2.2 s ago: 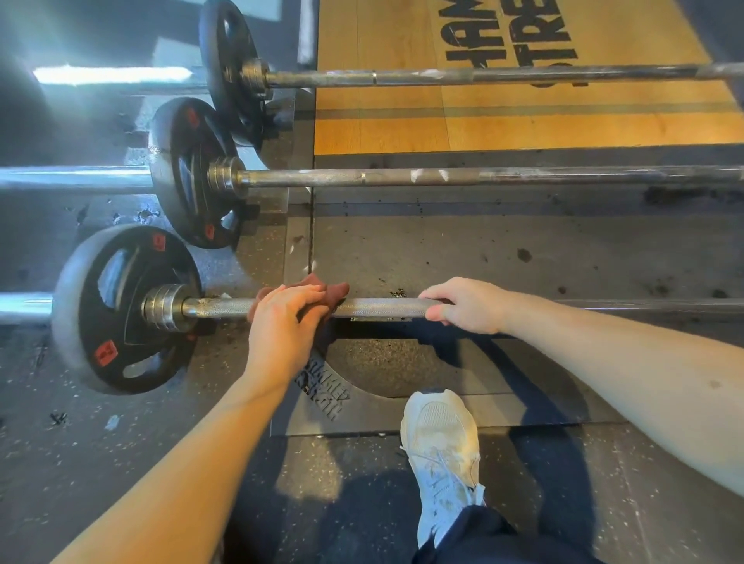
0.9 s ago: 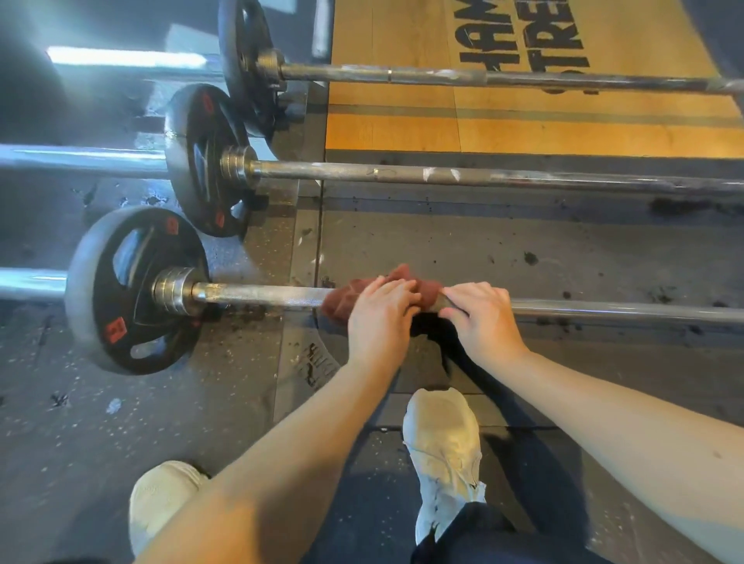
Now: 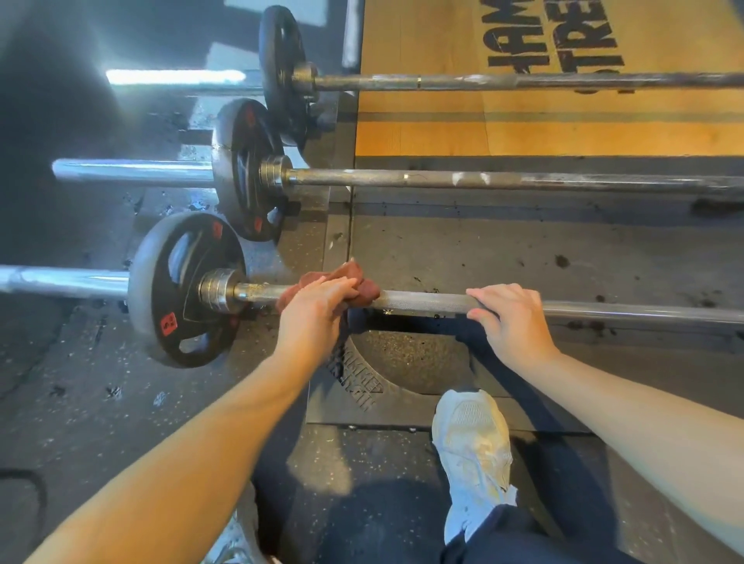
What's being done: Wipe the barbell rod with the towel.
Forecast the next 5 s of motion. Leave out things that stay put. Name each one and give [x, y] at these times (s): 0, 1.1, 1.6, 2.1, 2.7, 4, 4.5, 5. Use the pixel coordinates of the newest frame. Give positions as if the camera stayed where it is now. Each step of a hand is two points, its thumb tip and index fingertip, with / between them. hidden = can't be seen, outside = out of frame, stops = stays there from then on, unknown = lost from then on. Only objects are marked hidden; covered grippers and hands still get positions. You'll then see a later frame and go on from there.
reddish-brown towel: [335, 286] [372, 290] [374, 286] [333, 284] [467, 293] [367, 283] [367, 287] [453, 290]
steel barbell with black plates: [639, 313] [638, 311] [639, 313] [647, 313] [653, 312] [662, 315] [665, 319] [668, 316]
left hand: [339, 305]/[354, 287] [371, 309]/[381, 293] [396, 306]/[402, 296] [343, 297]/[348, 286] [464, 292]/[465, 285] [384, 290]/[394, 279] [386, 290]/[391, 285] [455, 310]/[458, 296]
right hand: [476, 310]/[470, 294] [474, 311]/[470, 294] [473, 308]/[468, 293] [471, 307]/[467, 290] [523, 312]/[516, 265] [480, 312]/[464, 281] [477, 310]/[461, 286] [502, 307]/[486, 280]

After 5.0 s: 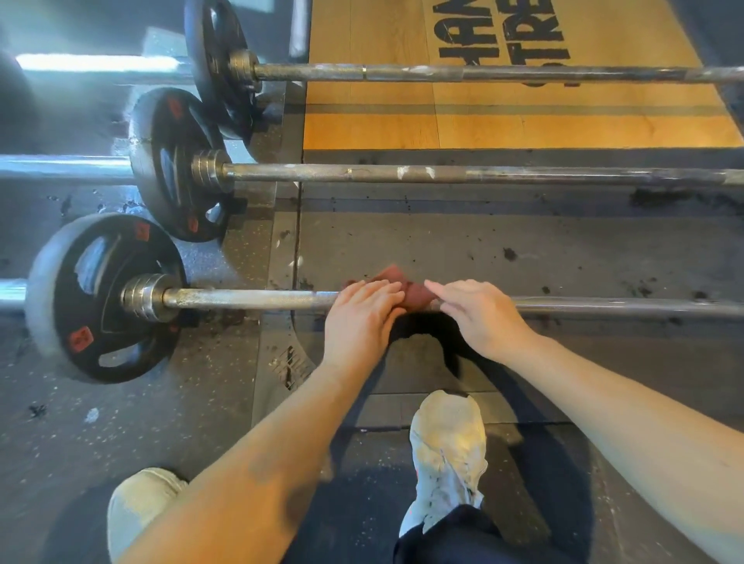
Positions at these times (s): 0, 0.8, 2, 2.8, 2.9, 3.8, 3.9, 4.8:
reddish-brown towel: [395, 287] [378, 292] [223, 288] [256, 287] [255, 284] [259, 287] [260, 285] [330, 288]
steel barbell with black plates: [599, 307] [599, 308] [587, 308] [584, 308] [590, 306] [573, 312] [566, 309] [581, 309]
left hand: [398, 308]/[400, 294] [371, 309]/[375, 297] [250, 307]/[250, 292] [263, 310]/[266, 291] [263, 311]/[264, 290] [269, 307]/[270, 294] [271, 303]/[273, 288] [354, 307]/[353, 300]
right hand: [446, 303]/[430, 276] [445, 302]/[432, 272] [445, 300]/[430, 290] [440, 303]/[425, 287] [438, 305]/[416, 269] [422, 306]/[401, 266] [410, 310]/[387, 278] [425, 316]/[420, 273]

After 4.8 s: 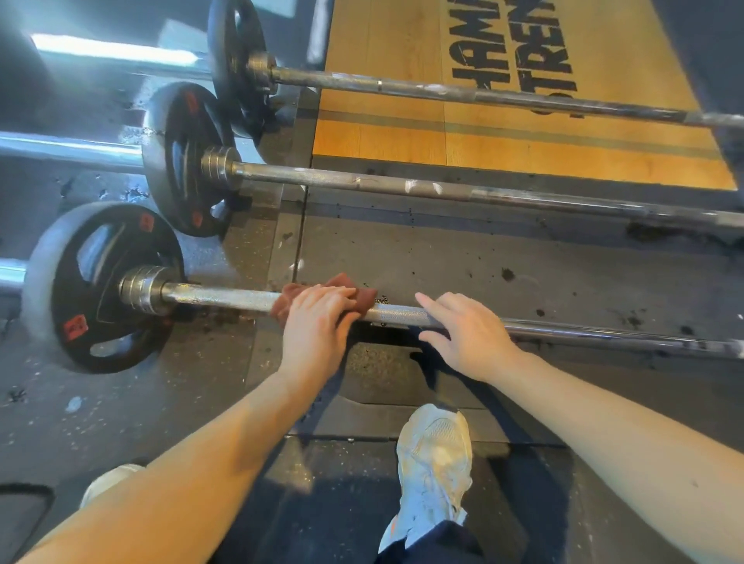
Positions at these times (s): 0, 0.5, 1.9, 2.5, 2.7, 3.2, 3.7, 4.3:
reddish-brown towel: [330, 294] [294, 290] [316, 295] [325, 297] [321, 305] [377, 299] [224, 287] [393, 324]
steel barbell with black plates: [575, 335] [561, 334] [590, 337] [577, 336] [581, 337] [587, 336] [582, 336] [573, 339]
left hand: [353, 316]/[353, 308] [297, 313]/[298, 302] [336, 319]/[343, 303] [318, 310]/[322, 302] [316, 314]/[319, 303] [403, 316]/[401, 312] [253, 308]/[250, 297] [386, 302]/[399, 295]
right hand: [422, 329]/[420, 286] [444, 323]/[437, 308] [442, 323]/[433, 310] [389, 316]/[380, 315] [392, 327]/[388, 307] [438, 323]/[433, 290] [431, 325]/[420, 308] [399, 308]/[385, 286]

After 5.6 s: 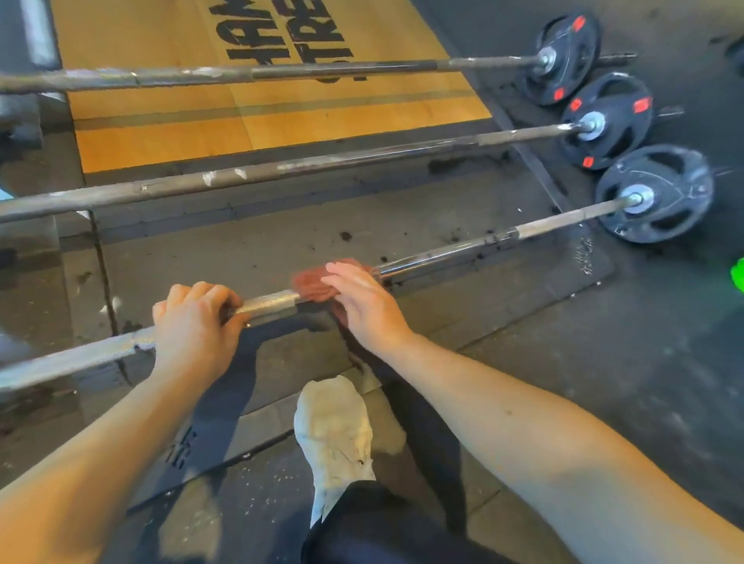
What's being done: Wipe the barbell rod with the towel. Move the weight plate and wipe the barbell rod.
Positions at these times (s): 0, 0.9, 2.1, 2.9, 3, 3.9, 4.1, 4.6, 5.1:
reddish-brown towel: [323, 281] [513, 215] [278, 284] outside outside outside outside hidden outside
steel barbell with black plates: [418, 261] [415, 259] [393, 267] [342, 295] stops
left hand: [238, 316]/[233, 312] [282, 310]/[278, 305] [181, 328]/[178, 321] outside unknown
right hand: [344, 296]/[330, 278] [514, 208]/[506, 222] [275, 299]/[264, 287] outside outside outside outside unknown

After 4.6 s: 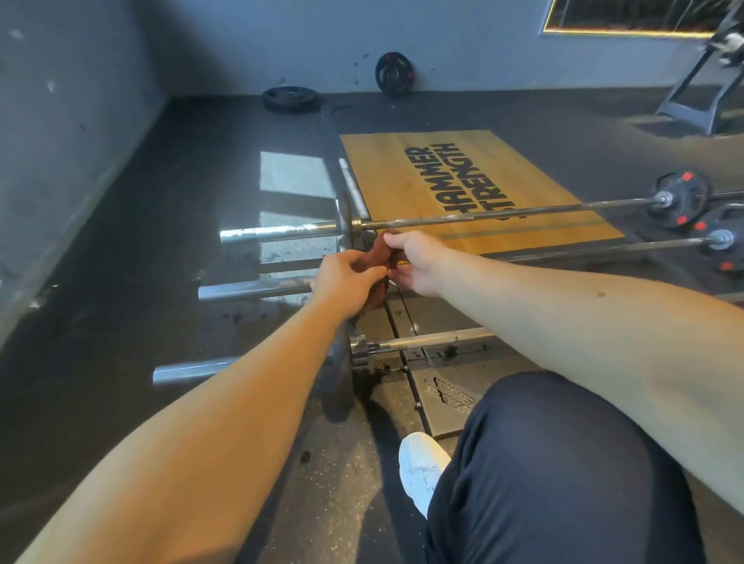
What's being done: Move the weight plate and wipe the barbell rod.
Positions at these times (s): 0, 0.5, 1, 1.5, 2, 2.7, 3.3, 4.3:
reddish-brown towel: [375, 263] [406, 285] [410, 341] [370, 353] [366, 345] [361, 338] [364, 352] [378, 340]
left hand: [386, 265]/[377, 264] [351, 290]/[343, 285] [347, 337]/[334, 312] [343, 345]/[334, 323] [342, 344]/[334, 322] [341, 342]/[332, 319] [341, 340]/[333, 319] [335, 339]/[331, 315]
right hand: [385, 240]/[379, 244] [403, 256]/[411, 253] [404, 308]/[413, 308] [371, 341]/[368, 338] [360, 355]/[358, 345] [362, 333]/[359, 328] [359, 351]/[356, 348] [379, 329]/[373, 318]

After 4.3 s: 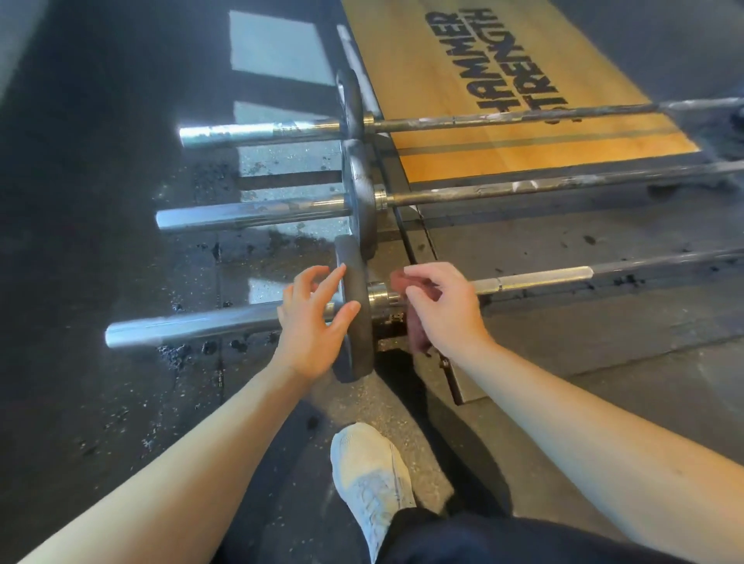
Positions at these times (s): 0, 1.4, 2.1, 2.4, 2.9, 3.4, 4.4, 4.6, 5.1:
reddish-brown towel: [412, 302] [150, 226] [70, 185] [96, 240] [116, 310] [160, 302] [187, 284] [183, 285] [199, 344]
left hand: [351, 300]/[343, 264] [3, 199]/[36, 188] [24, 141]/[4, 142] [77, 185]/[50, 178] [135, 275]/[118, 242] [129, 256]/[154, 217] [164, 284]/[153, 268] [155, 286]/[137, 250] [151, 336]/[150, 347]
right hand: [414, 288]/[405, 271] [135, 172]/[144, 178] [34, 162]/[71, 144] [141, 231]/[145, 211] [126, 282]/[151, 195] [144, 272]/[156, 281] [185, 246]/[185, 196] [204, 287]/[190, 239] [193, 303]/[208, 293]

